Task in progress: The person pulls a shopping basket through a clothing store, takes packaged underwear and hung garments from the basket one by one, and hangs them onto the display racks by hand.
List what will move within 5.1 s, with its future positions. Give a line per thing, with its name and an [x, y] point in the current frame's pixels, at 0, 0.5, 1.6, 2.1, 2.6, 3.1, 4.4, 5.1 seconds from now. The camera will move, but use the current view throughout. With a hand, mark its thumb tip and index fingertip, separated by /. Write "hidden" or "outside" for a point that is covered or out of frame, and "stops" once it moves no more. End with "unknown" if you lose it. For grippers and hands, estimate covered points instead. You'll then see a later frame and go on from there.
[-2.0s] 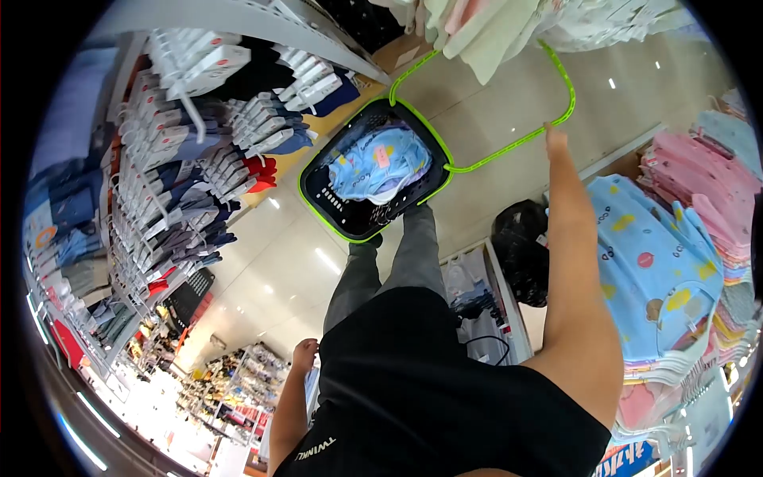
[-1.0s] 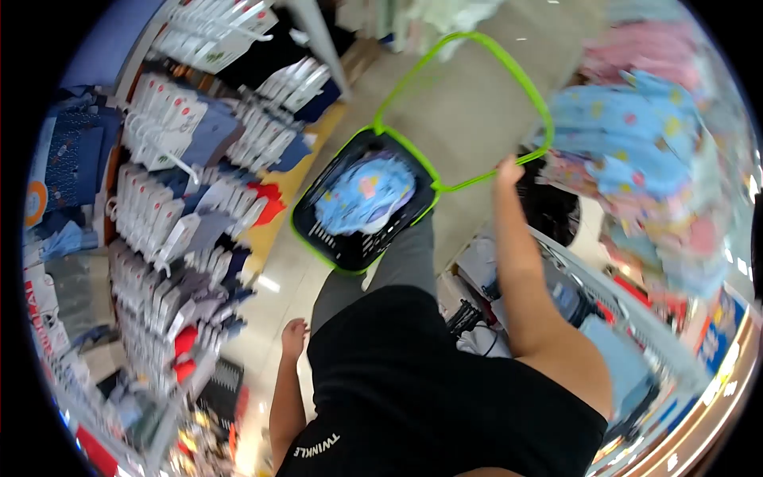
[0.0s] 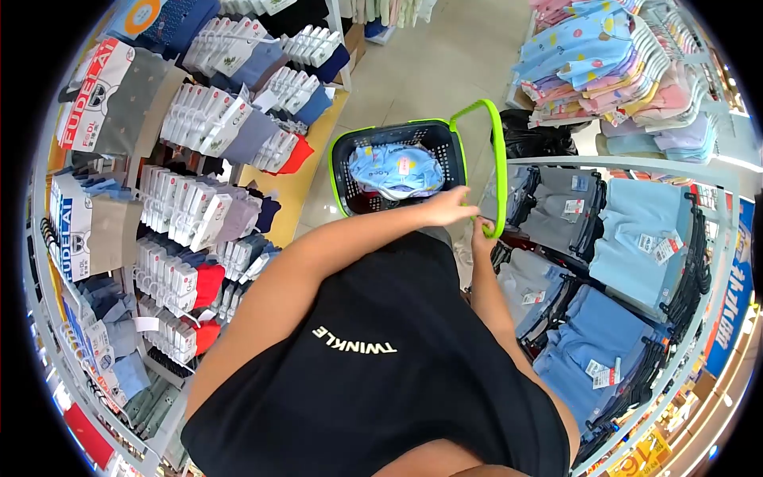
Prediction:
black shopping basket with green handle: [398, 171] [404, 159] [427, 137] [416, 143] [406, 141] [403, 157] [409, 117] [422, 87]
light blue printed shirt on hanger: [397, 168] [403, 159] [425, 140] [411, 144] [401, 146] [400, 167] [406, 123] [422, 92]
left hand: [474, 210]/[467, 192] [494, 233]/[493, 227] [486, 228]/[474, 227] [438, 261]/[429, 255] [360, 291]/[356, 277] [339, 314]/[337, 302] [329, 268]/[327, 259] [334, 193]/[331, 186]
right hand: [478, 216]/[478, 220] [452, 234]/[464, 225] [430, 214]/[433, 209] [439, 302]/[450, 290] [391, 302]/[396, 286] [355, 315]/[363, 310] [362, 283]/[372, 278] [375, 213]/[383, 211]

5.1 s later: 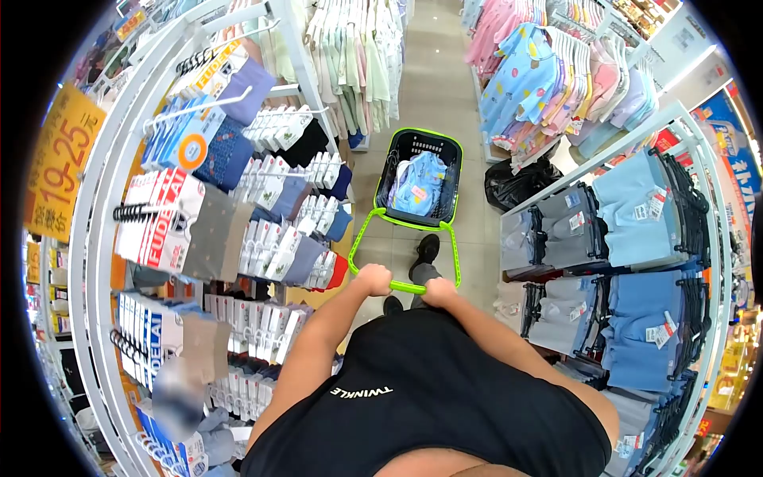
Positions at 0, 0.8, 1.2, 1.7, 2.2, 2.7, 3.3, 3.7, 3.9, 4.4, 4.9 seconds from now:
black shopping basket with green handle: [418, 179] [448, 98] [449, 72] [442, 48] [429, 37] [436, 26] [452, 14] [448, 11] [445, 8] [437, 1] outside
light blue printed shirt on hanger: [421, 184] [449, 101] [450, 75] [441, 49] [427, 39] [436, 27] [453, 15] [449, 12] [445, 9] [438, 2] outside
left hand: [386, 290]/[381, 285] [409, 179]/[404, 176] [429, 138]/[424, 138] [454, 100]/[442, 107] [452, 73]/[440, 82] [461, 61]/[450, 64] [460, 40]/[456, 42] [452, 35]/[448, 36] [445, 29]/[442, 29] [421, 13]/[420, 15] [422, 3]/[421, 5]
right hand: [425, 296]/[430, 293] [434, 184]/[439, 186] [451, 142]/[456, 145] [468, 112]/[473, 115] [467, 88]/[472, 89] [469, 69]/[473, 71] [476, 44]/[478, 47] [468, 39]/[469, 42] [460, 34]/[462, 37] [435, 21]/[438, 24] [431, 9]/[436, 13]

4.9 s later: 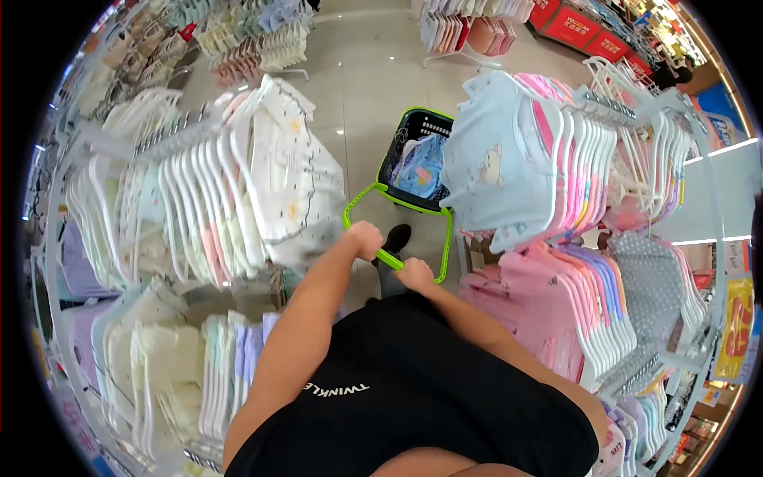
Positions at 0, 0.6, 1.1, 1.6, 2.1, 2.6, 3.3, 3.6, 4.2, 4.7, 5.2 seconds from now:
black shopping basket with green handle: [420, 161] [454, 89] [471, 54] [493, 45] [531, 59] [555, 65] [590, 91] [604, 112] [615, 158] [620, 183] [622, 200]
light blue printed shirt on hanger: [421, 166] [435, 138] [467, 125] [487, 123] [507, 126] [522, 131] [546, 161] [553, 172] [554, 196] [554, 216] [554, 227]
left hand: [369, 253]/[367, 249] [381, 139]/[380, 138] [396, 68]/[397, 69] [428, 47]/[429, 49] [462, 40]/[465, 42] [504, 32]/[505, 34] [557, 57]/[557, 59] [577, 74]/[578, 77] [602, 111]/[602, 114] [612, 137]/[611, 141] [616, 155]/[614, 158]
right hand: [395, 273]/[405, 271] [396, 168]/[407, 175] [399, 92]/[406, 103] [428, 68]/[432, 75] [462, 47]/[464, 55] [494, 37]/[493, 46] [546, 57]/[543, 63] [567, 71]/[564, 76] [595, 105]/[590, 109] [602, 133]/[598, 136] [607, 150]/[604, 154]

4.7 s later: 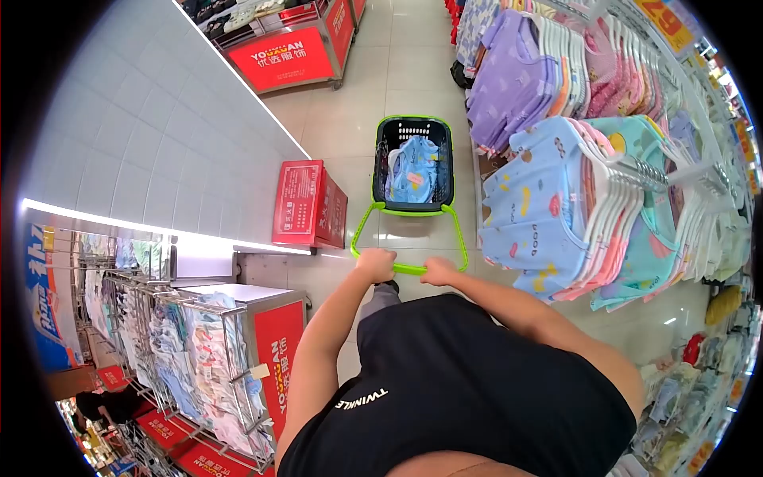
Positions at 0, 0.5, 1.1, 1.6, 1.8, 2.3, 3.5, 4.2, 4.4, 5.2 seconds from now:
black shopping basket with green handle: [412, 166] [408, 146] [417, 124] [420, 111] [421, 104] [418, 132] [417, 140] stops
light blue printed shirt on hanger: [414, 171] [415, 157] [415, 148] [418, 140] [419, 136] [419, 136] [420, 136] [436, 119] [438, 108] [417, 62]
purple printed shirt on hanger: hidden hidden hidden hidden hidden hidden [412, 117] [420, 103] [422, 90] [386, 23]
left hand: [390, 272]/[387, 264] [383, 231]/[383, 225] [397, 150]/[396, 147] [408, 117]/[412, 117] [411, 86]/[415, 85] [402, 73]/[407, 71] [399, 80]/[407, 78] [400, 86]/[406, 83] [401, 87]/[406, 84] [426, 25]/[430, 26]
right hand: [421, 282]/[427, 275] [416, 242]/[421, 235] [426, 160]/[429, 157] [439, 125]/[440, 121] [448, 82]/[454, 77] [396, 109]/[396, 113] [394, 114]/[395, 114] [428, 97]/[429, 96] [433, 80]/[434, 80] [447, 7]/[451, 8]

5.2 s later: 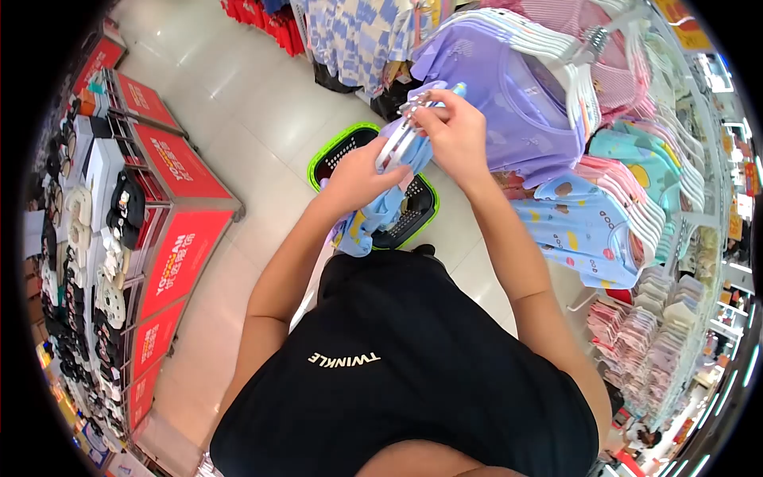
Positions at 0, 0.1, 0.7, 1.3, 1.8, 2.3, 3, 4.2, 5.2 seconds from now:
light blue printed shirt on hanger: [387, 191] [388, 194] [384, 203] [439, 186] [502, 190] [527, 208] [529, 207] [541, 230] [564, 230]
purple printed shirt on hanger: [337, 221] [333, 241] [332, 201] [365, 150] [379, 176] [393, 168] [393, 199] stops
left hand: [402, 168]/[394, 153] [405, 163]/[395, 153] [411, 176]/[407, 166] [360, 131]/[360, 137] [377, 138]/[375, 142] [376, 153]/[378, 155] [427, 143]/[419, 132] [567, 180]/[570, 170] [567, 174]/[576, 167]
right hand: [419, 110]/[419, 102] [420, 110]/[421, 98] [444, 150]/[448, 135] [529, 187]/[537, 180] [584, 218]/[589, 217] [609, 247]/[615, 247] [607, 240]/[613, 239] [596, 271]/[602, 267] [612, 272]/[619, 269]

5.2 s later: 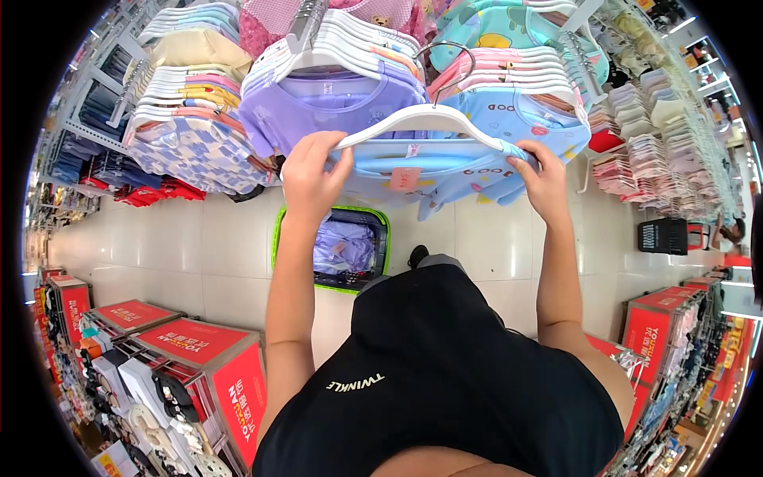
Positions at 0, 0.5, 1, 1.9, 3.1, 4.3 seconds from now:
light blue printed shirt on hanger: [423, 176] [461, 180] [547, 166] [567, 154] [558, 141] [558, 141]
left hand: [347, 149]/[343, 138] [407, 137]/[406, 127] [521, 130]/[523, 123] [546, 119]/[546, 111] [525, 137]/[517, 127] [549, 162]/[545, 160]
right hand: [512, 162]/[517, 151] [544, 164]/[547, 154] [588, 163]/[588, 157] [602, 153]/[601, 149] [592, 154]/[594, 149] [558, 168]/[550, 168]

